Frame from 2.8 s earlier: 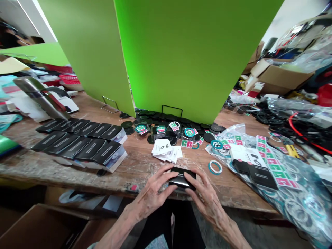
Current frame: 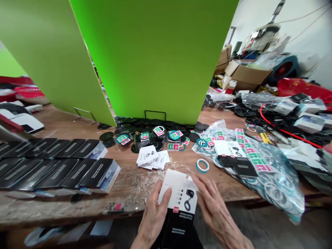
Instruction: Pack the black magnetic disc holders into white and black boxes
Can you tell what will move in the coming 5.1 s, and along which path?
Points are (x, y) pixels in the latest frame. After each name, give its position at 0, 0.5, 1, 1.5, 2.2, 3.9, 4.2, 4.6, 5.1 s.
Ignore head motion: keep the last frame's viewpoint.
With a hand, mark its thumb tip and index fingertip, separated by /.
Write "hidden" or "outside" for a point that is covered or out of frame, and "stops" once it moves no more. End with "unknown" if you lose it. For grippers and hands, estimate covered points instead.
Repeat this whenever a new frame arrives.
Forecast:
black and white product box: (179, 207) (171, 217) (159, 191) (151, 195) (153, 189) (164, 191) (147, 190) stops
left hand: (171, 189)/(173, 183) (171, 195)/(169, 183) (168, 195)/(165, 181) (149, 178)/(150, 183) (155, 198)/(147, 180) (146, 195)/(145, 177) (147, 203)/(133, 176) (145, 204)/(137, 178) (144, 204)/(137, 177)
right hand: (199, 196)/(191, 180) (190, 201)/(182, 204) (185, 184)/(168, 186) (166, 202)/(157, 191) (171, 200)/(160, 197) (178, 193)/(172, 192) unknown

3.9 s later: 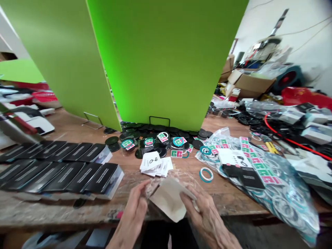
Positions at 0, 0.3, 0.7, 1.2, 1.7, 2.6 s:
black and white product box: (170, 199) (153, 197) (153, 199) (153, 200) (154, 200) (152, 213)
bagged black holder with teal ring: (179, 143) (179, 143) (177, 142) (186, 141) (189, 175) (172, 213)
left hand: (151, 202)/(150, 182) (151, 210)/(138, 181) (149, 211)/(142, 183) (148, 211)/(142, 182) (151, 209)/(145, 181) (149, 237)/(157, 191)

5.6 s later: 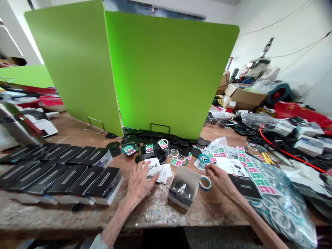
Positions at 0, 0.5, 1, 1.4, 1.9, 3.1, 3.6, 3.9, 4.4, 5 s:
white instruction leaflet: (153, 166) (152, 158) (170, 149) (173, 145) (183, 150) hidden hidden hidden hidden hidden
black round disc: hidden hidden (194, 149) (187, 150) (197, 148) hidden hidden hidden hidden hidden
left hand: (154, 175)/(151, 166) (151, 155)/(152, 160) (169, 145)/(169, 147) (173, 144)/(173, 144) (181, 147)/(180, 148) (182, 190)/(179, 183) (181, 189)/(179, 180) (181, 186)/(180, 180) (179, 197)/(179, 185) (178, 199)/(183, 188)
right hand: (208, 172)/(205, 174) (182, 156)/(183, 153) (190, 147)/(188, 151) (192, 141)/(190, 146) (201, 141)/(199, 145) (190, 196)/(177, 187) (191, 195)/(178, 185) (190, 195)/(180, 184) (197, 189)/(195, 178) (194, 202)/(188, 187)

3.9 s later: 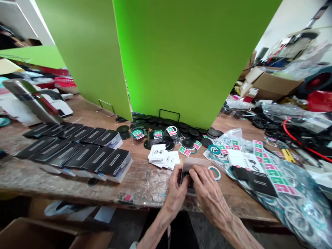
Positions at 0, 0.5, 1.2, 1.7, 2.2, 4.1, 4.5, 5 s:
black and white product box: (190, 177) (193, 179) (192, 181) (191, 181) (82, 154) (61, 142) stops
black and white product box: (252, 172) (252, 172) (252, 172) (252, 172) hidden (198, 189) (185, 209) (179, 211)
left hand: (190, 175)/(189, 168) (187, 185)/(188, 173) (186, 187)/(192, 176) (184, 188)/(191, 182) (78, 163)/(71, 154) (188, 176)/(187, 169) (178, 196)/(179, 194) (188, 217)/(185, 193)
right hand: (199, 185)/(189, 173) (207, 180)/(205, 168) (202, 191)/(197, 176) (203, 192)/(196, 179) (100, 152)/(97, 138) (218, 192)/(218, 178) (201, 201)/(192, 194) (191, 203)/(181, 200)

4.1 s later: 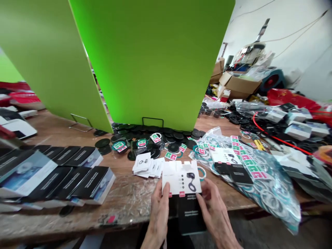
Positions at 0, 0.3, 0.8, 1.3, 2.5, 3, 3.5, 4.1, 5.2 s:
black and white product box: (184, 194) (173, 218) (165, 222) (155, 201) (160, 198) (153, 218) (145, 198) (143, 201) (153, 195)
bagged black holder with white ring: (156, 138) (156, 138) (156, 138) (156, 138) (156, 138) (156, 138) (156, 138) (156, 141) (162, 192)
left hand: (172, 183)/(172, 175) (165, 206)/(166, 203) (175, 227)/(171, 201) (148, 192)/(151, 184) (157, 209)/(154, 189) (140, 190)/(141, 187) (145, 216)/(126, 184) (137, 217)/(130, 183) (159, 209)/(152, 178)
right hand: (202, 192)/(201, 179) (188, 205)/(179, 200) (175, 211)/(165, 210) (172, 192)/(158, 196) (165, 194)/(163, 191) (173, 230)/(163, 191) unknown

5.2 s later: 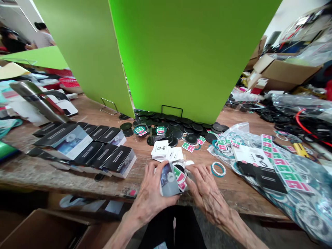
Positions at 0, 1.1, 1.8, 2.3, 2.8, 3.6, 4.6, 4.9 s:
black and white product box: (170, 179) (170, 179) (187, 176) (188, 176) (188, 176) (188, 176) (188, 176) (184, 176)
white instruction leaflet: (160, 148) (160, 148) (160, 147) (165, 151) (164, 151) (169, 138) (210, 144) hidden
black round disc: (191, 138) (191, 138) (191, 138) (190, 138) (190, 138) (193, 135) (219, 149) hidden
right hand: (187, 180)/(183, 168) (171, 144)/(168, 144) (202, 168)/(194, 166) (188, 142)/(191, 134) (188, 141)/(192, 134) (182, 142)/(190, 136) (219, 147)/(221, 144) (195, 180)/(181, 172)

